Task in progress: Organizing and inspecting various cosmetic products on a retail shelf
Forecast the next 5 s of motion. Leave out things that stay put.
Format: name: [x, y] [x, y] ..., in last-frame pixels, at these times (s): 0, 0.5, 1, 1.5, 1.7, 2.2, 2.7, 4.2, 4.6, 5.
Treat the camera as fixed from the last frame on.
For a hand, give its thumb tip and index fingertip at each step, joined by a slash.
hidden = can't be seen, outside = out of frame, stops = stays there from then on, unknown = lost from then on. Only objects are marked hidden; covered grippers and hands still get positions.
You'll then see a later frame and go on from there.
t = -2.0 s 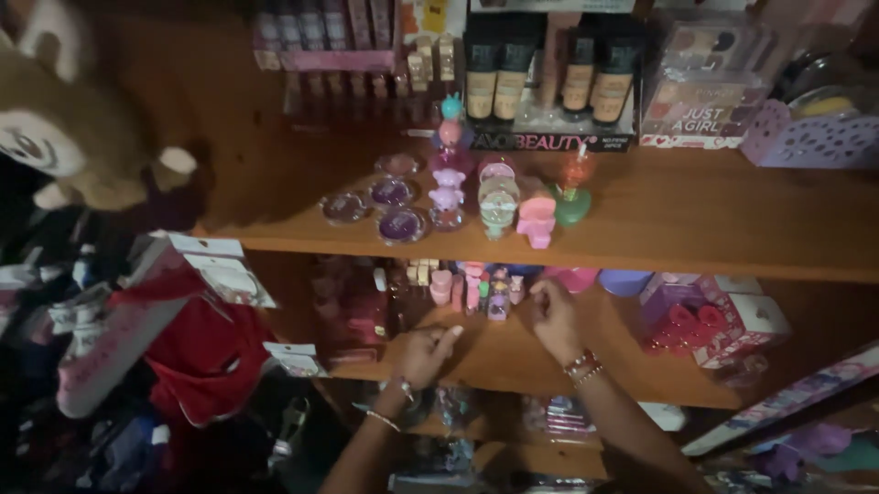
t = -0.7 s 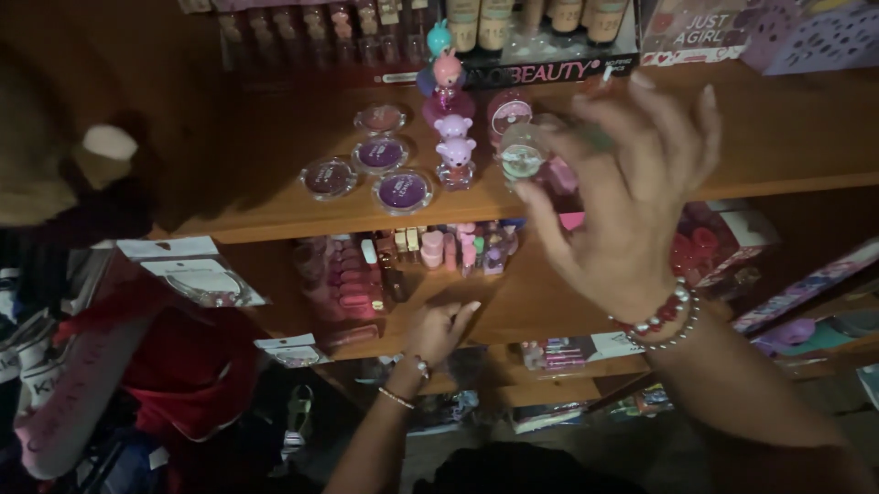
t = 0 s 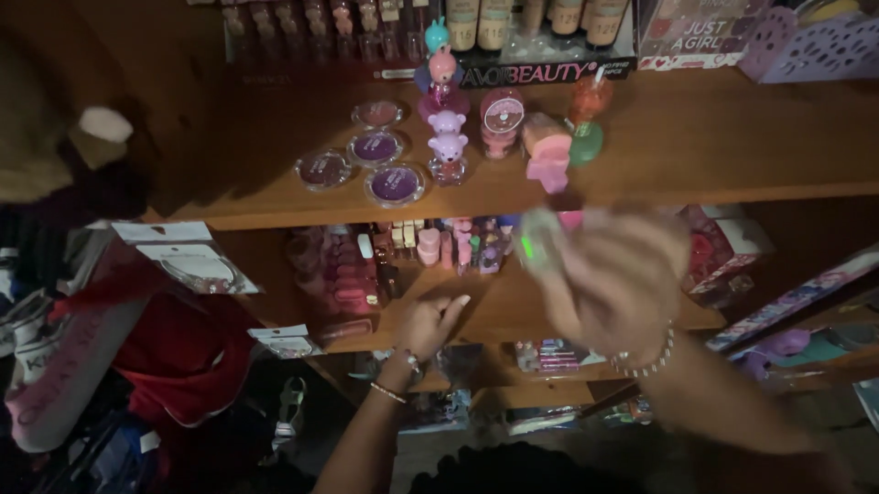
pale green cup-shaped lip gloss: [538, 243] [507, 278] [497, 271] stops
pink cup-shaped lip gloss: [501, 121] [501, 121] [501, 121] [501, 121] [501, 121] [501, 121] [501, 121] [507, 93] [518, 253] [523, 342]
left hand: [464, 299]/[450, 325] [472, 294]/[461, 317] [472, 294]/[460, 315] [471, 293]/[455, 316] [469, 292]/[456, 316] [471, 293]/[456, 315] [470, 295]/[458, 317] [554, 72]/[547, 95] [566, 310]/[564, 324] [547, 335]/[543, 324]
right hand: [530, 251]/[544, 242] [509, 274]/[511, 257] [499, 270]/[502, 257] [499, 269]/[504, 255] [498, 269]/[504, 257] [497, 271]/[505, 257] [501, 273]/[512, 255] [579, 288]/[580, 278] [577, 287]/[580, 278] [523, 352]/[530, 326]

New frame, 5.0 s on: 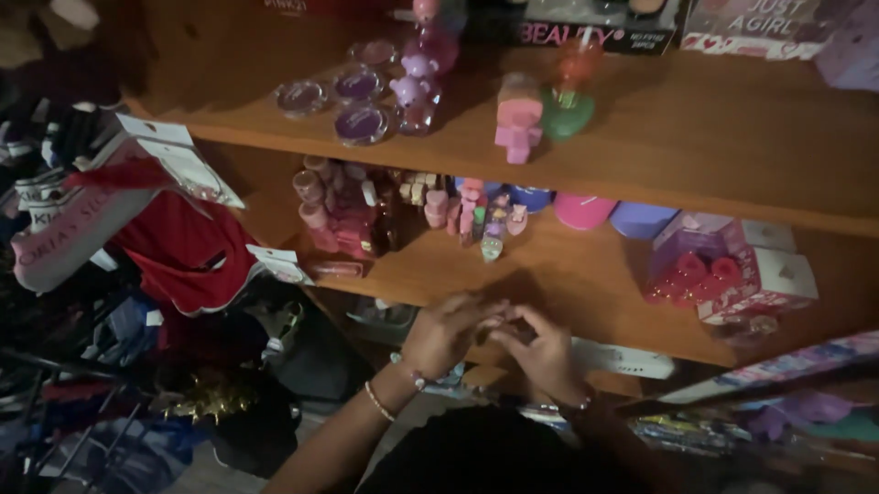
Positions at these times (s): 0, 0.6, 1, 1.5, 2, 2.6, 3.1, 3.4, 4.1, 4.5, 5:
pink cup-shaped lip gloss: [492, 324] [497, 269] [492, 265] stops
left hand: [504, 320]/[504, 308] [500, 288]/[489, 261] [496, 274]/[484, 257] [494, 271]/[485, 257] [493, 273]/[484, 258] [474, 278]/[467, 265] [452, 255]/[439, 286] stops
right hand: [490, 333]/[504, 310] [494, 284]/[503, 275] [486, 278]/[495, 272] [485, 276]/[498, 270] [487, 280]/[496, 268] [494, 283]/[504, 270] [501, 281]/[499, 286] [459, 327]/[462, 321] [434, 131]/[421, 93] [397, 139]/[400, 88] [397, 124]/[403, 95]

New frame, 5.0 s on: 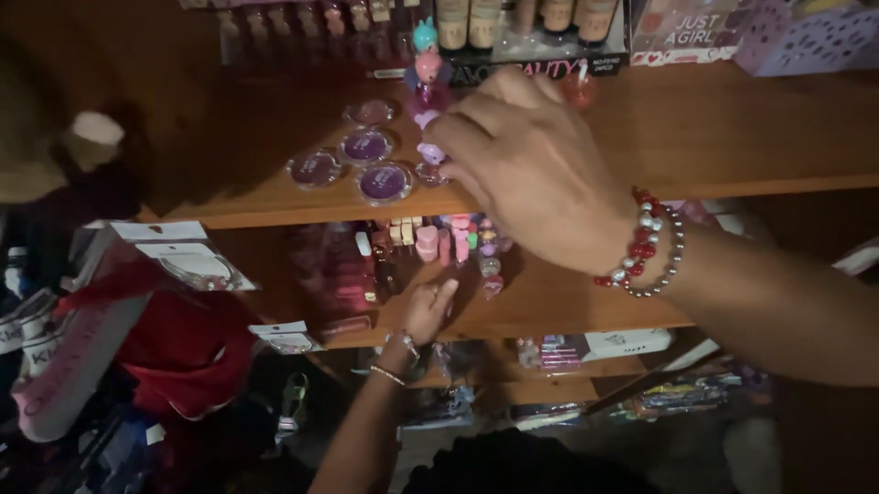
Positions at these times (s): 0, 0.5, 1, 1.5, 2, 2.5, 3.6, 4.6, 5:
purple bear lip gloss: [433, 161] [522, 256] [522, 255] [513, 255] stops
purple bear lip gloss: [427, 123] [427, 123] [427, 123] [427, 123] [427, 123] [427, 123] [444, 144] [532, 361] [530, 308]
left hand: [453, 280]/[446, 316] [452, 280]/[445, 316] [455, 282]/[448, 316] [456, 281]/[450, 316] [457, 280]/[450, 316] [467, 294]/[448, 321] [462, 142]/[443, 124] [551, 364]/[534, 355] [504, 345]/[491, 323]
right hand: [435, 167]/[439, 141] [517, 262]/[534, 233] [529, 257]/[525, 247] [515, 257]/[512, 249] [514, 258]/[512, 247] [548, 285]/[553, 274] [555, 286]/[558, 278] [534, 366]/[529, 353] [526, 318]/[526, 301]

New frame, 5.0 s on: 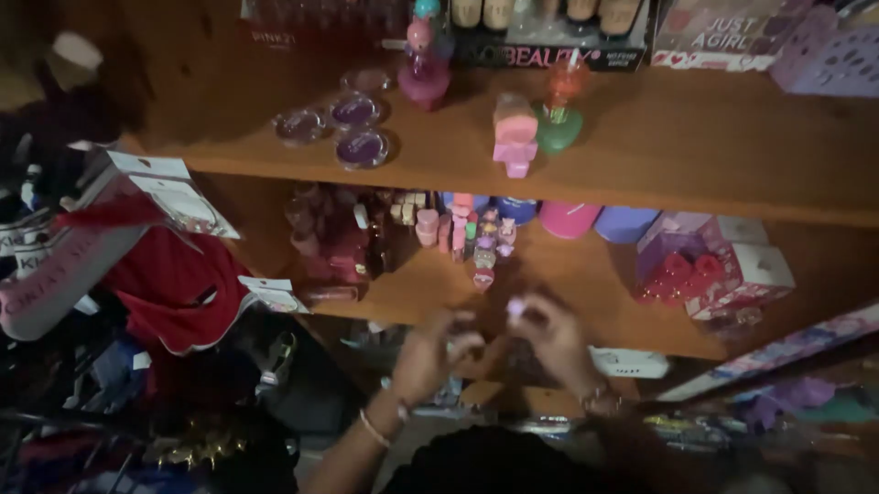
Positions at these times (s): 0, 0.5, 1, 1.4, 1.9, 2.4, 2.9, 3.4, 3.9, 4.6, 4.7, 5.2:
purple bear lip gloss: [516, 310] [509, 267] stops
pair of pink and teal bunny lip glosses: [422, 32] [422, 32] [422, 32] [422, 32] [422, 32] [422, 32] [422, 32] [422, 32] [422, 32] [411, 2] outside hidden
left hand: [480, 342]/[472, 318] [462, 286]/[445, 293] [469, 289]/[444, 293] [466, 291]/[442, 296] [462, 292]/[438, 297] [461, 294]/[439, 299] [435, 365]/[421, 382] [417, 407]/[404, 399] [449, 75]/[435, 23] [408, 22]/[414, 13] [355, 2]/[370, 6] [292, 40]/[284, 30]
right hand: [511, 320]/[515, 302] [502, 277]/[514, 262] [500, 278]/[514, 264] [500, 278]/[513, 264] [504, 277]/[515, 266] [546, 289]/[557, 270] [571, 286]/[571, 279] [567, 290]/[566, 287] stops

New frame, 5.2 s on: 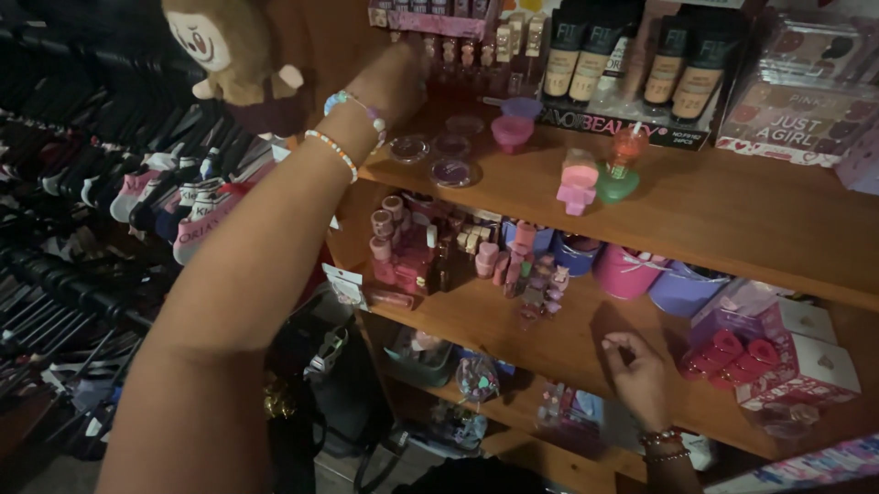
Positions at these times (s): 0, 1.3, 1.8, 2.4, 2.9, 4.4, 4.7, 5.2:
pink cupcake-shaped lip balm: [512, 133] [517, 132] [474, 315] [502, 309] [506, 306] stops
left hand: [413, 88]/[408, 80] [537, 121]/[492, 139] [479, 334]/[458, 311] [509, 323]/[495, 311] [516, 319]/[499, 308] [455, 317]/[458, 313] [477, 217]/[474, 198] [538, 145]/[527, 117]
right hand: [609, 344]/[607, 341] [608, 345]/[605, 344] [607, 346]/[607, 341] [606, 343]/[608, 339] [607, 341]/[608, 336] [612, 348]/[610, 346] [613, 347]/[612, 345] [661, 341]/[642, 374]

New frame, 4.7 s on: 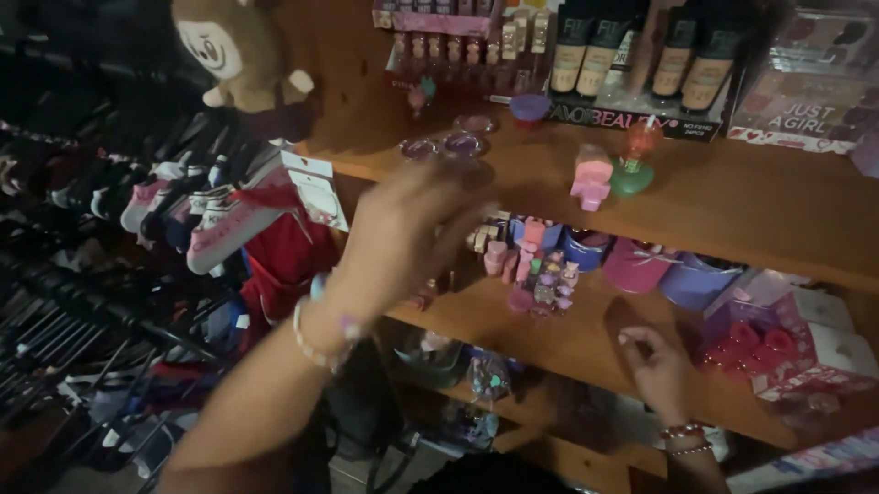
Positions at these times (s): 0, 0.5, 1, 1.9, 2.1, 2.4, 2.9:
purple and red cupcake-shaped lip balm: [530, 110] hidden hidden [484, 351] [472, 340] [484, 323] [513, 292]
left hand: [494, 211]/[491, 192] [547, 139]/[534, 110] [519, 113]/[514, 121] [471, 373]/[463, 356] [459, 357]/[455, 341] [492, 346]/[482, 324] [519, 311]/[509, 291]
right hand: [625, 339]/[624, 337] [674, 331]/[656, 365] [670, 332]/[645, 361] [662, 330]/[640, 354] [661, 330]/[638, 355] [659, 332]/[637, 351] [649, 331]/[632, 352]

